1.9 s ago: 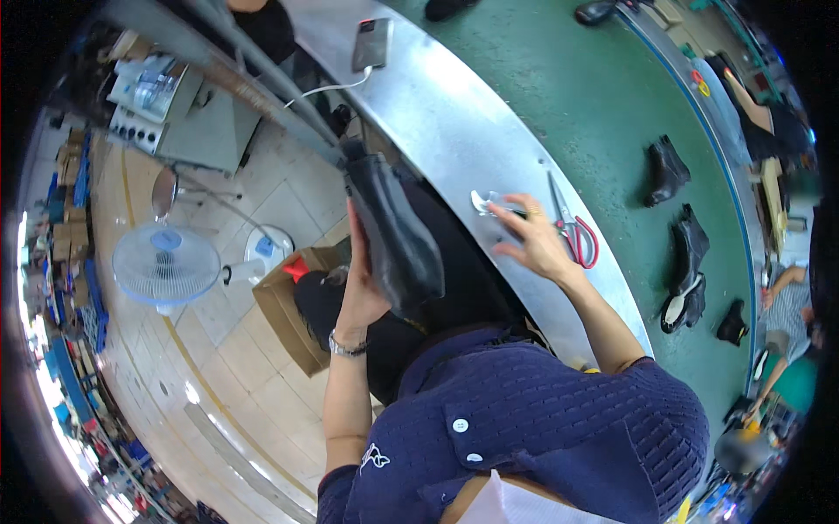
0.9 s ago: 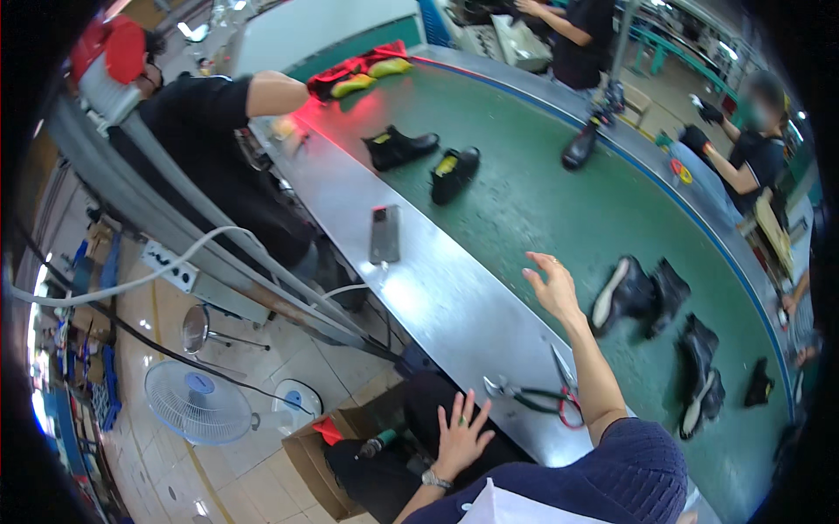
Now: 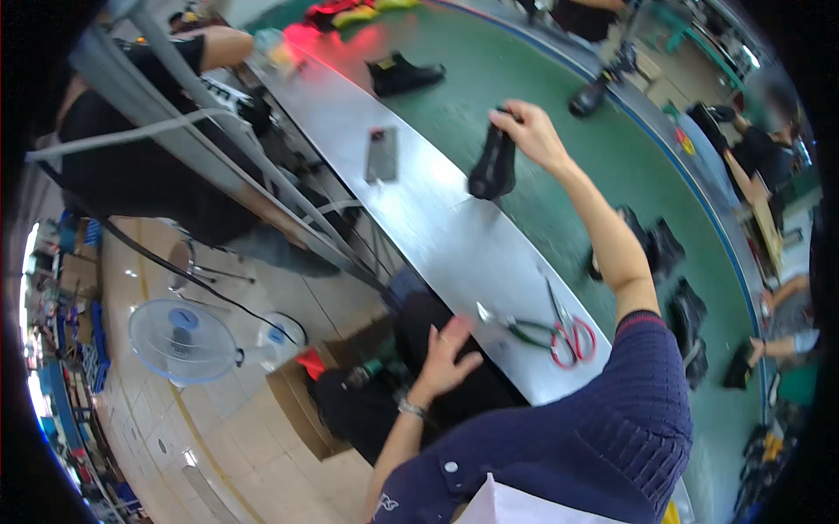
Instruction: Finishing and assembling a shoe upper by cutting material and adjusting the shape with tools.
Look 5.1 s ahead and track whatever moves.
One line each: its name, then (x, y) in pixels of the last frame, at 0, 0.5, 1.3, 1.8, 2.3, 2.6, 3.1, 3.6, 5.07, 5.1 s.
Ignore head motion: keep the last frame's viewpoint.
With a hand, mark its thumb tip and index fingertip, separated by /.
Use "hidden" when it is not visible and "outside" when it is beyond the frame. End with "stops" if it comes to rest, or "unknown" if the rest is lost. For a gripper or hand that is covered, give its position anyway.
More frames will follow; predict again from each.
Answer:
black ankle boot with white insole: (494, 160) (451, 369) (406, 423) (404, 428) (401, 426) (402, 426) (406, 427) (412, 424) (379, 409) (375, 409)
green-handled lasting pliers: (515, 326) (515, 326) (515, 326) (515, 326) (515, 326) (515, 326) (515, 326) (515, 326) (376, 393) (375, 390)
left hand: (478, 362)/(470, 323) (463, 405)/(419, 339) (402, 419)/(387, 386) (402, 412)/(393, 402) (360, 419)/(377, 393) (415, 452)/(397, 421) (434, 452)/(416, 434) (451, 456)/(395, 423) (346, 388)/(335, 370) (342, 385)/(324, 366)
right hand: (492, 121)/(502, 126) (424, 320)/(435, 333) (417, 430)/(391, 381) (409, 442)/(389, 397) (397, 441)/(381, 391) (382, 429)/(383, 409) (391, 429)/(389, 404) (389, 411)/(394, 398) (382, 401)/(371, 367) (378, 398)/(370, 366)

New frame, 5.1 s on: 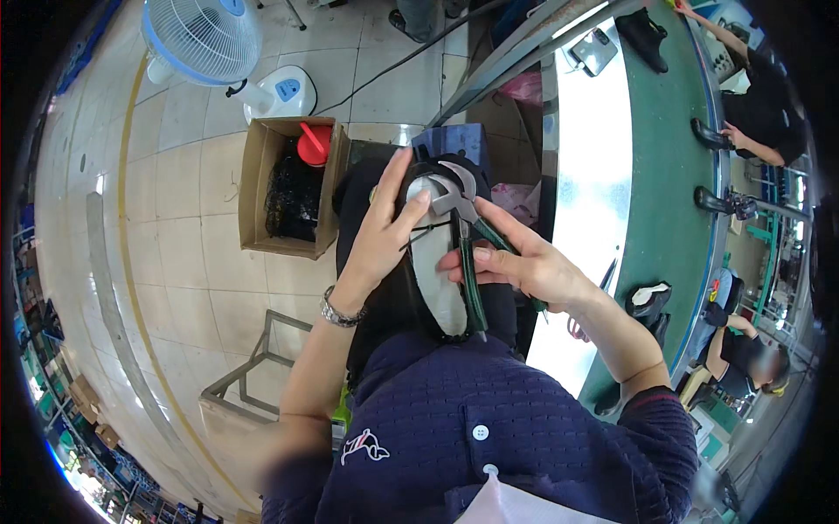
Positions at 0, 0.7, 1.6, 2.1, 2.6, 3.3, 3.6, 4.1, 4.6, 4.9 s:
black ankle boot with white insole: (437, 252) (441, 256) (439, 254) (442, 246) (437, 247) (432, 241) (427, 239) (390, 242) (418, 246) (419, 243)
green-handled lasting pliers: (469, 233) (481, 226) (470, 219) (486, 168) (447, 188) (433, 186) (563, 192) (586, 219) stops
red-handled scissors: (594, 301) (594, 301) (594, 301) (594, 301) (594, 301) (594, 301) (594, 301) (603, 301) (590, 320) (597, 318)
left hand: (423, 196)/(403, 154) (416, 185)/(420, 161) (413, 188)/(414, 160) (414, 180)/(409, 162) (413, 182)/(410, 159) (410, 185)/(405, 159) (420, 177)/(413, 154) (400, 168)/(403, 148) (417, 191)/(414, 168) (406, 186)/(395, 156)
right hand: (481, 249)/(472, 199) (483, 248)/(474, 189) (481, 245)/(474, 192) (493, 205)/(488, 122) (471, 217)/(453, 163) (456, 207)/(444, 159) (552, 206)/(572, 175) (591, 282)/(605, 275) (575, 327)/(588, 324) (582, 302)/(572, 284)

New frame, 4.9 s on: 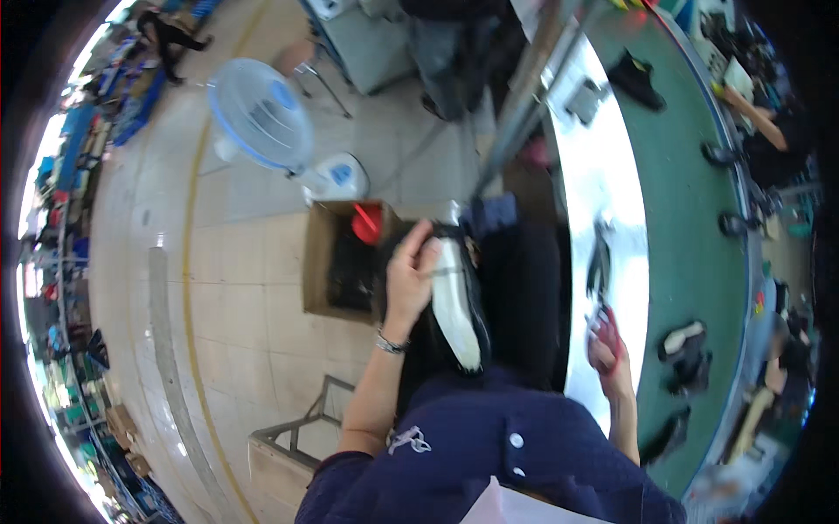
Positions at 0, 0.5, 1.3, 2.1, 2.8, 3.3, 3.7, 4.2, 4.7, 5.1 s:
black ankle boot with white insole: (458, 299) (461, 303) (433, 304) (452, 302) (459, 306) (457, 302) (494, 248) (498, 227) (492, 223) (487, 227)
green-handled lasting pliers: (599, 259) (599, 259) (599, 259) (607, 251) (444, 235) (464, 247) (582, 271) (558, 276) (554, 238) (544, 235)
red-handled scissors: (603, 334) (494, 333) (593, 324) (611, 336) stops
left hand: (436, 245)/(426, 223) (446, 293)/(426, 271) (412, 281)/(413, 283) (313, 264)/(294, 251) (423, 251)/(425, 245) (423, 261)/(419, 244) (531, 259)/(523, 225) (514, 201)/(494, 204) (509, 191)/(505, 185) (509, 210)/(493, 186)
right hand: (604, 333)/(596, 320) (508, 341)/(489, 368) (584, 333)/(595, 329) (597, 258)/(619, 246) (466, 263)/(456, 219) (478, 265)/(469, 226) (568, 279)/(580, 246) (547, 286)/(550, 247) (542, 234)/(535, 215) (534, 239)/(535, 208)

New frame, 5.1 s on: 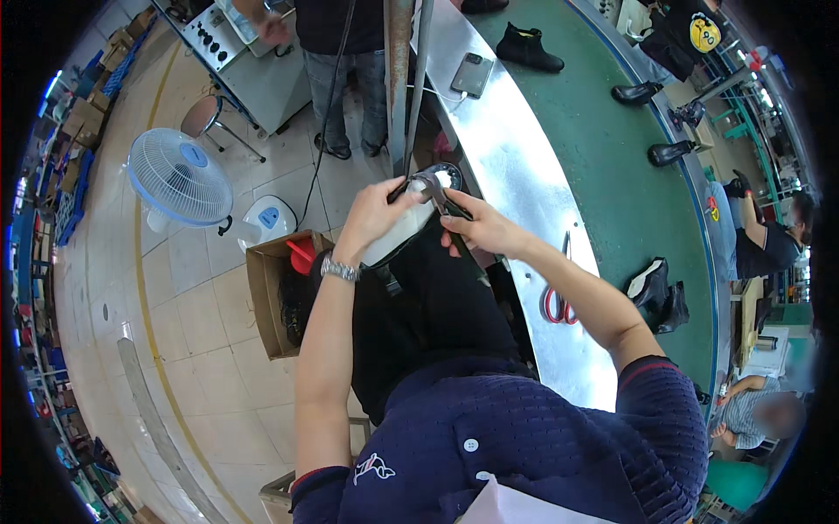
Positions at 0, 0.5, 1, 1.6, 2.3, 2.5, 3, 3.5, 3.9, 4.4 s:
black ankle boot with white insole: (406, 223) (415, 223) (421, 226) (421, 224) (427, 208) (438, 208) (423, 226) (420, 220) stops
green-handled lasting pliers: (448, 210) (457, 219) (458, 169) (457, 176) (477, 171) (463, 179) (449, 201) (418, 219) (409, 188) (410, 223)
left hand: (416, 198)/(397, 181) (430, 246)/(412, 201) (430, 252)/(418, 212) (434, 246)/(417, 210) (444, 222)/(428, 212) (444, 227)/(435, 219) (417, 250)/(401, 215) (418, 249)/(404, 215) (393, 252)/(382, 220) (397, 254)/(377, 215)
right hand: (446, 218)/(441, 189) (466, 240)/(451, 202) (472, 197)/(456, 147) (463, 207)/(448, 168) (477, 172)/(472, 134) (481, 192)/(466, 157) (464, 219)/(443, 170) (440, 242)/(415, 197) (423, 218)/(413, 160) (428, 239)/(402, 196)

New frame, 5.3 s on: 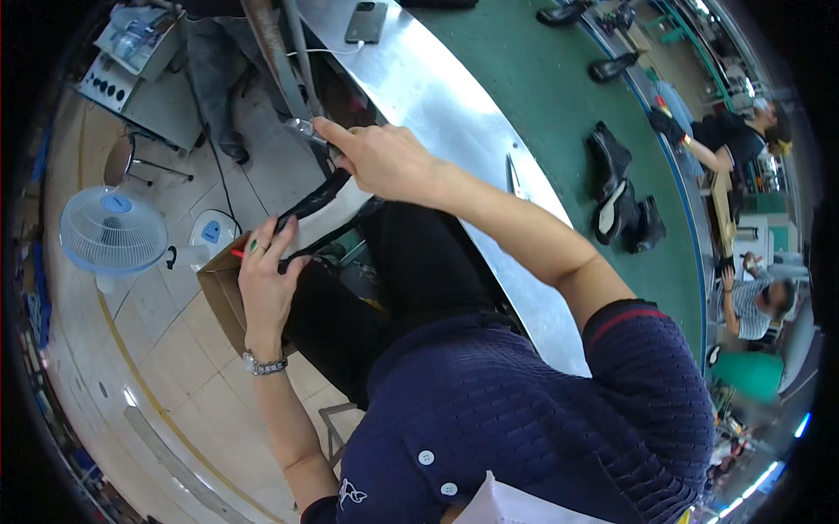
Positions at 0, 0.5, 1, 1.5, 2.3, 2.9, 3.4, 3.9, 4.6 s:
black ankle boot with white insole: (328, 212) (305, 289) (323, 281) (336, 289) (327, 280) (329, 287) (322, 277) stops
green-handled lasting pliers: (321, 138) (332, 275) (312, 299) (215, 324) (276, 275) (265, 294) (286, 310) (263, 332) (314, 339)
left hand: (309, 263)/(293, 218) (284, 307)/(280, 305) (306, 304)/(300, 280) (301, 280)/(309, 264) (314, 283)/(303, 258) (309, 299)/(324, 279) (312, 322)/(322, 291) (328, 307)/(315, 290) (371, 335)/(346, 305)
right hand: (346, 163)/(327, 127) (376, 295)/(335, 259) (376, 285)/(311, 289) (293, 282)/(218, 299) (331, 263)/(276, 253) (330, 271)/(265, 267) (345, 295)/(276, 295) (327, 306)/(262, 308) (368, 328)/(313, 337)

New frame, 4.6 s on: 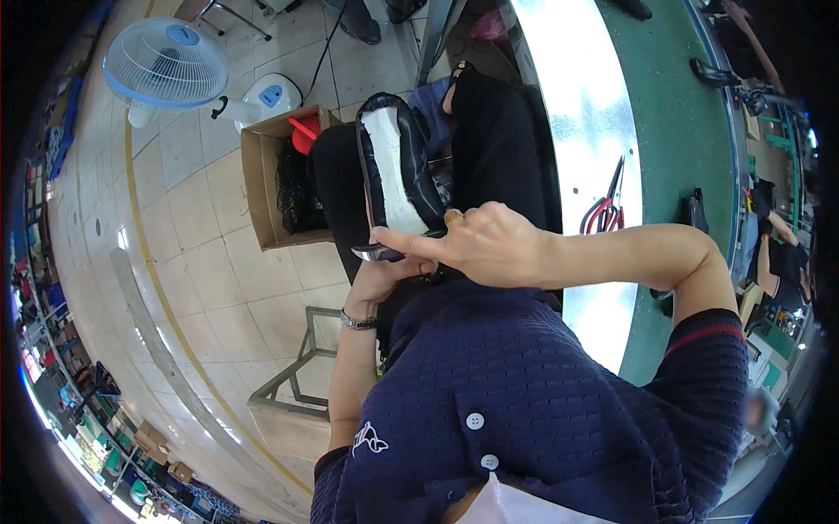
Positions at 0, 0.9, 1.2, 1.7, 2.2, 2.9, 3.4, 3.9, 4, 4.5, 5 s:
black ankle boot with white insole: (397, 181) (396, 196) (421, 166) (468, 226) (459, 243) (462, 214) (468, 212) (458, 230) (461, 231) (466, 230) (524, 172)
green-handled lasting pliers: (391, 253) (489, 167) (566, 209) (521, 273) (512, 284) (569, 149) (586, 168) stops
left hand: (422, 263)/(404, 220) (394, 180)/(390, 168) (461, 228)/(387, 146) (459, 293)/(429, 167) (476, 216)/(456, 210) (466, 173)/(459, 173) (480, 240)/(444, 188) (482, 280)/(447, 249) (486, 277)/(447, 242) (484, 287)/(432, 205) (504, 207)/(479, 103)
right hand: (442, 260)/(377, 247) (525, 183)/(505, 154) (571, 212)/(558, 196) (512, 253)/(518, 290) (490, 285)/(544, 302) (574, 171)/(580, 161) (451, 187)/(449, 166) (442, 213)/(453, 187) (446, 214)/(451, 187) (466, 184)/(457, 193) (615, 121)/(566, 94)

